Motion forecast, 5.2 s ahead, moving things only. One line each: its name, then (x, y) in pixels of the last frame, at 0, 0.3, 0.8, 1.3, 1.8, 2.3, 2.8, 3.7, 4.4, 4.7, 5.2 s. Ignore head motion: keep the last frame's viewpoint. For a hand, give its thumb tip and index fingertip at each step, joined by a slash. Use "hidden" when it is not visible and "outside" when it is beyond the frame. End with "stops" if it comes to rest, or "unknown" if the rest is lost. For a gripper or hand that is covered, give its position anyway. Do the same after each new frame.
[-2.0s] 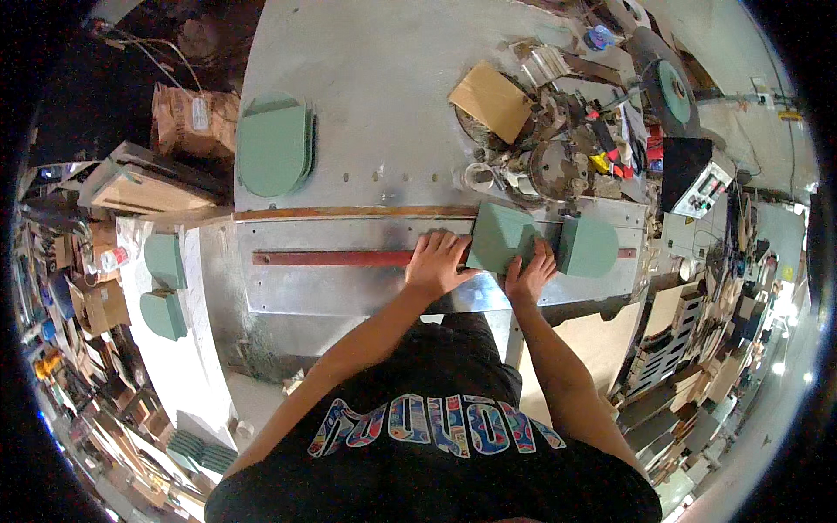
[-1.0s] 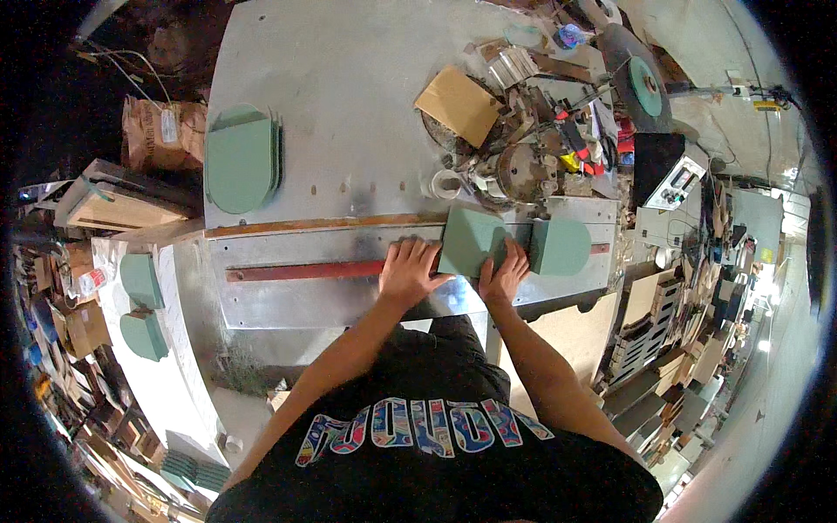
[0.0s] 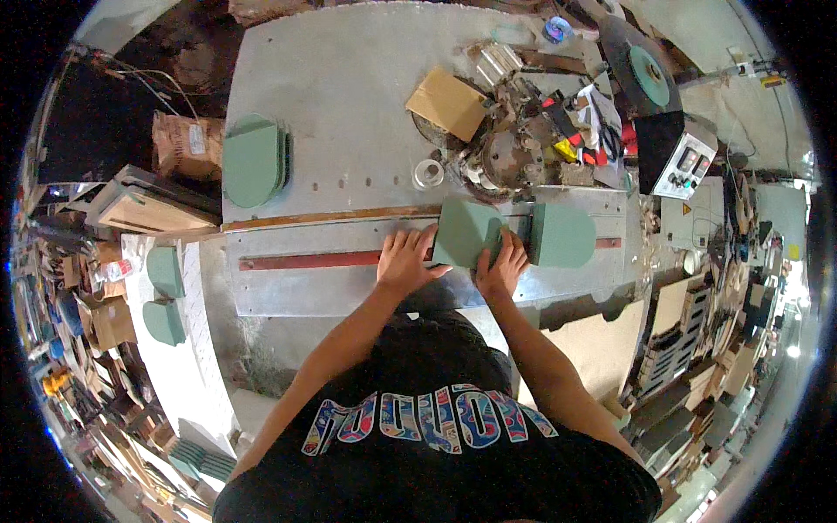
green arch-shaped panel: (467, 234) (467, 232) (469, 234) (450, 219) (419, 224) (390, 217) (379, 204) (383, 172) (363, 139) (336, 169) (323, 227)
left hand: (448, 271)/(432, 226) (444, 266)/(427, 217) (437, 263)/(429, 215) (416, 244)/(403, 207) (383, 222)/(383, 191) (348, 234)/(363, 189) (344, 237)/(357, 178) (377, 219)/(346, 169) (372, 185)/(338, 166) (320, 194)/(315, 186) (291, 239)/(299, 224)
right hand: (485, 252)/(506, 231) (473, 249)/(502, 225) (454, 261)/(491, 225) (442, 254)/(469, 214) (414, 259)/(439, 218) (396, 252)/(418, 209) (398, 236)/(445, 194) (418, 226)/(446, 197) (362, 140)/(403, 118) (350, 144)/(371, 129) (348, 200)/(350, 174)

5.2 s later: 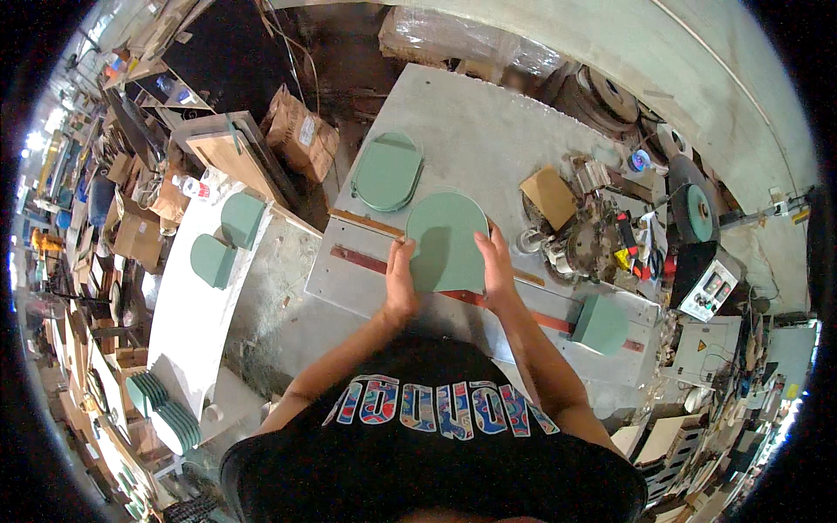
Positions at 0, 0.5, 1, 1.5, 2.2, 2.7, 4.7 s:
green arch-shaped panel: (447, 243) (390, 232) (389, 178) (390, 161) stops
green arch-shaped panel: (605, 326) (605, 326) (605, 326) (605, 326) (605, 326) (604, 324) (527, 302)
left hand: (406, 244)/(413, 236) (350, 220)/(397, 214) (357, 174)/(361, 186) (350, 156)/(366, 166) (409, 235)/(408, 224) (561, 333)/(561, 318) (500, 326)/(502, 313)
right hand: (476, 231)/(475, 215) (426, 238)/(427, 225) (421, 197)/(422, 188) (417, 177)/(424, 171) (467, 282)/(468, 283) (601, 334)/(605, 336) (542, 324)/(561, 311)

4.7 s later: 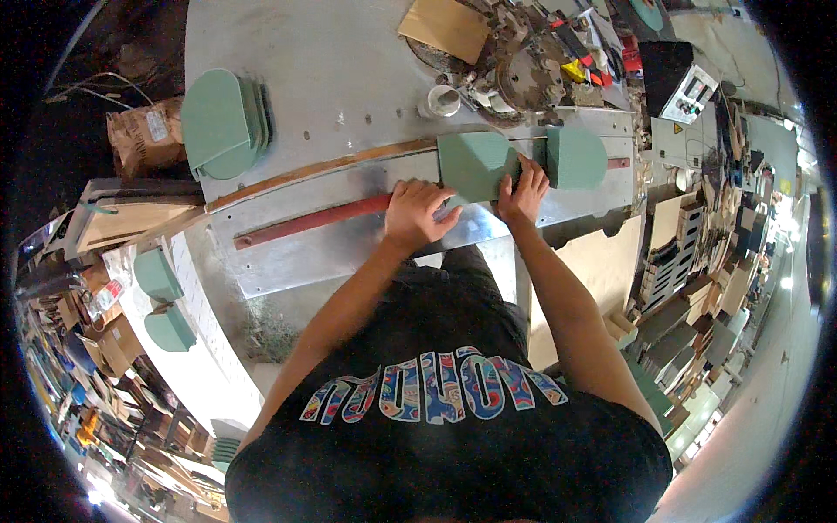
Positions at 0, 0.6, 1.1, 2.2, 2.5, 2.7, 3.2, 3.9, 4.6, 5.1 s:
green arch-shaped panel: (476, 166) (475, 167) (474, 165) (478, 159) (474, 155) (460, 151) (422, 156) (391, 153) (378, 129) (383, 105)
left hand: (458, 209)/(452, 194) (456, 209)/(452, 193) (454, 208)/(441, 164) (454, 197)/(428, 137) (447, 184)/(423, 133) (426, 170)/(405, 125) (376, 159)/(375, 123) (348, 179)/(353, 126) (358, 173)/(338, 113) (376, 153)/(335, 105)
right hand: (505, 177)/(521, 155) (505, 176)/(521, 156) (489, 179)/(514, 148) (471, 191)/(500, 153) (470, 188)/(497, 149) (456, 184)/(483, 142) (427, 193)/(448, 148) (415, 183)/(433, 138) (420, 153)/(450, 120) (424, 149)/(449, 124)

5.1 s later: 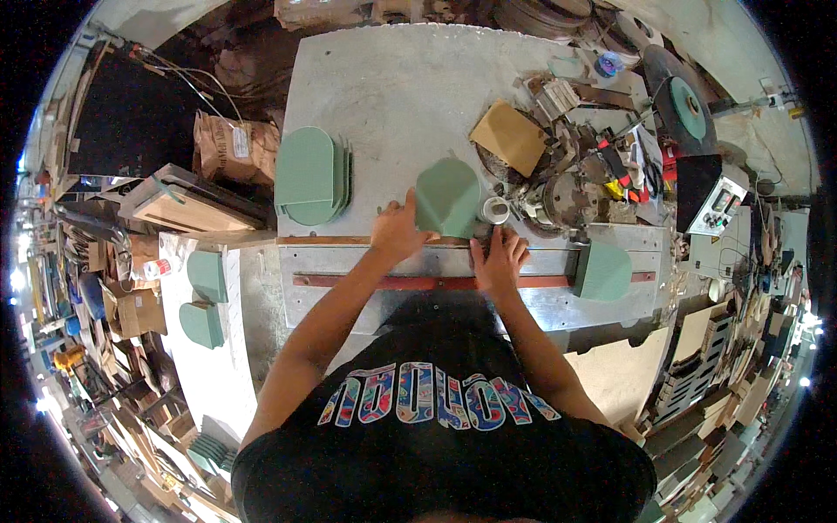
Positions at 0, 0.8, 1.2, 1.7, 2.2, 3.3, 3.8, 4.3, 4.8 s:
green arch-shaped panel: (447, 199) (416, 177) (407, 260) (483, 329) (542, 379) (358, 285) (326, 224) (310, 185) (309, 184)
left hand: (433, 238)/(408, 188) (415, 197)/(387, 185) (373, 248)/(368, 243) (432, 295)/(425, 271) (511, 337)/(517, 337) (345, 289)/(332, 263) (326, 246)/(329, 237) (314, 212)/(309, 207) (306, 222)/(300, 213)
right hand: (473, 243)/(500, 225) (424, 162)/(459, 143) (444, 223)/(439, 184) (498, 291)/(503, 245) (532, 310)/(543, 269) (432, 263)/(435, 221) (377, 218)/(379, 197) (362, 185)/(366, 170) (381, 213)/(388, 197)

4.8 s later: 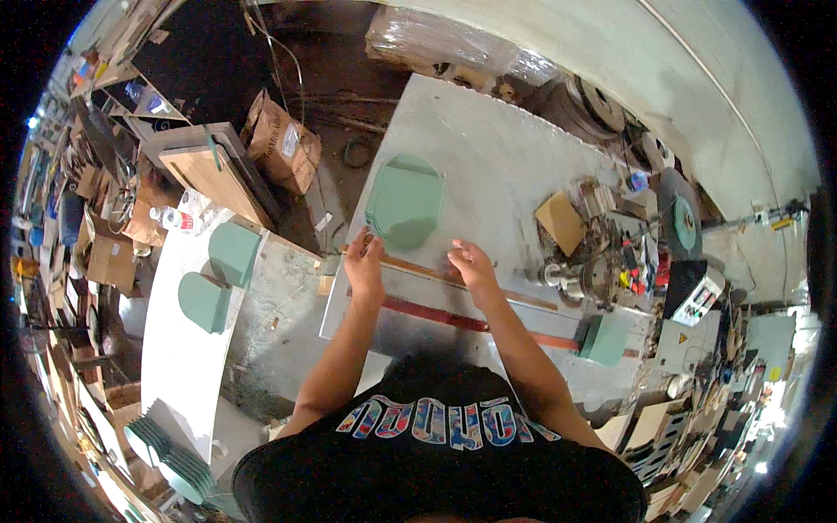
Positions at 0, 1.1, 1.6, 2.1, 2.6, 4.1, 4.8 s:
green arch-shaped panel: (608, 340) (594, 334) (552, 328) (540, 318) (521, 308) (490, 276) (500, 256)
left hand: (378, 239)/(367, 229) (569, 357)/(569, 330) (521, 347)/(522, 309) (509, 332)/(506, 304) (495, 291)/(503, 268) (459, 296)/(473, 247) (487, 289)/(468, 242)
right hand: (450, 254)/(453, 243) (603, 344)/(614, 332) (543, 353)/(563, 331) (525, 344)/(554, 318) (509, 335)/(537, 305) (509, 304)/(538, 287) (507, 304)/(527, 296)

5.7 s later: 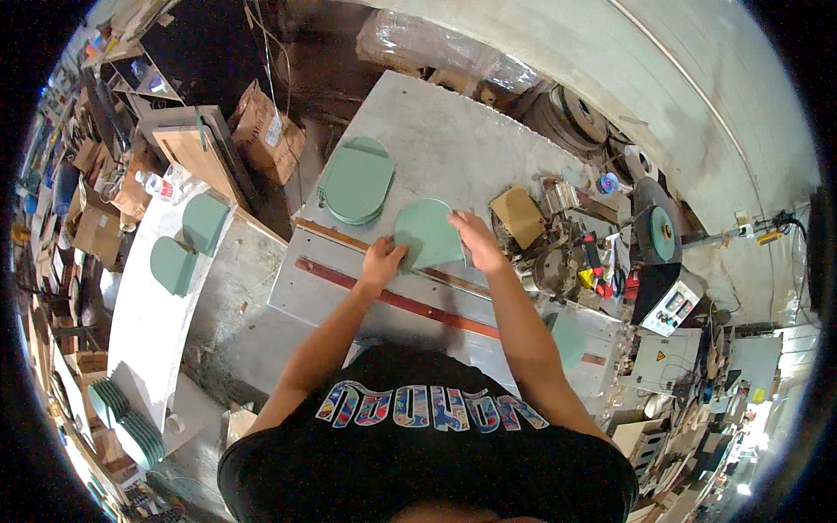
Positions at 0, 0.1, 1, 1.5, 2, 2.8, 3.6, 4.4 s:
green arch-shaped panel: (428, 234) (428, 258) (404, 248) (352, 207) (357, 166) stops
green arch-shaped panel: (569, 340) (569, 340) (569, 340) (569, 340) (569, 340) (569, 340) (557, 339) (499, 319)
left hand: (406, 245)/(399, 241) (399, 260)/(397, 254) (397, 251)/(383, 225) (320, 195)/(338, 203) (316, 155)/(332, 169) (313, 184)/(322, 189) (482, 323)/(481, 310) (461, 336)/(468, 294)
right hand: (450, 217)/(446, 221) (443, 238)/(438, 238) (437, 237)/(420, 232) (392, 227)/(393, 217) (393, 186)/(396, 179) (402, 218)/(406, 205) (561, 343)/(578, 334) (486, 341)/(510, 320)

